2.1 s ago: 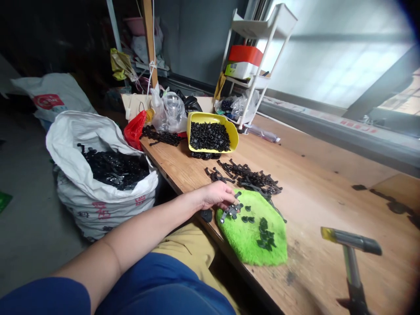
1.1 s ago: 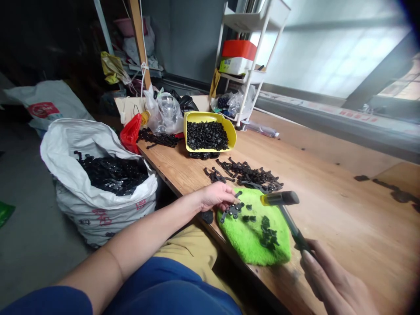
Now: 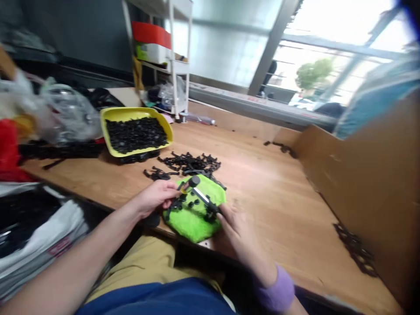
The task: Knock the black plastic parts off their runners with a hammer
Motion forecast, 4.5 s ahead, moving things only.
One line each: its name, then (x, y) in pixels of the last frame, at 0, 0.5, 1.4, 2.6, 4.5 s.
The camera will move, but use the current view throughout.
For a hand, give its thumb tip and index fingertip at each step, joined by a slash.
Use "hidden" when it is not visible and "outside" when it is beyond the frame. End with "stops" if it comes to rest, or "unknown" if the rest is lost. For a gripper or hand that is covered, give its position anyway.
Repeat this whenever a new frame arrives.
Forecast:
hammer with yellow tip: (203, 198) (238, 201) (208, 196) (201, 200) (204, 194)
right hand: (218, 214)/(221, 224) (242, 214)/(232, 215) (219, 211)/(217, 210) (216, 209)/(220, 213) (222, 204)/(222, 209)

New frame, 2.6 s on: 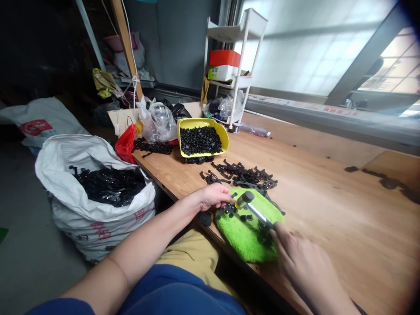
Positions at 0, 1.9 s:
right hand: (279, 231)/(280, 237) (287, 228)/(283, 233)

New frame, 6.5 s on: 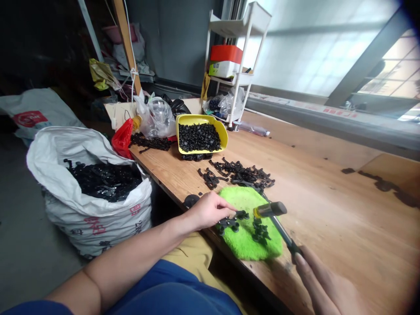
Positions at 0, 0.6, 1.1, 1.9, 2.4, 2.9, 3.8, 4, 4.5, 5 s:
hammer with yellow tip: (280, 229) (266, 226) (268, 222) (264, 225) (280, 230) (294, 234) (284, 228) (275, 229) (288, 222) (282, 227)
black plastic runner with parts: (230, 222) (228, 222) (229, 219) (228, 220) (224, 211) (231, 196) (245, 200) stops
left hand: (235, 215)/(238, 211) (233, 211)/(239, 210) (235, 210)/(241, 211) (234, 211)/(240, 212) (232, 205)/(232, 210) (234, 199)/(230, 192) (248, 201)/(242, 191) stops
right hand: (302, 266)/(293, 252) (285, 248)/(280, 242) (287, 246)/(282, 247) (286, 247)/(283, 251) unknown

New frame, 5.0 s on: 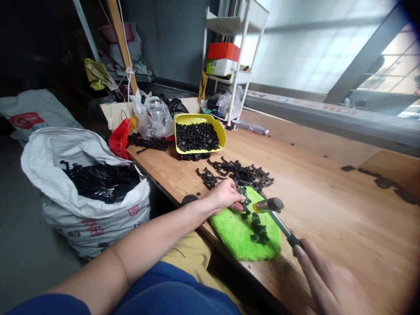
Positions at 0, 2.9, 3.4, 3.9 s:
hammer with yellow tip: (281, 225) hidden hidden (334, 263)
left hand: (246, 199)/(241, 189) (117, 184)/(114, 185) (184, 176)/(193, 174) (269, 254)/(277, 251)

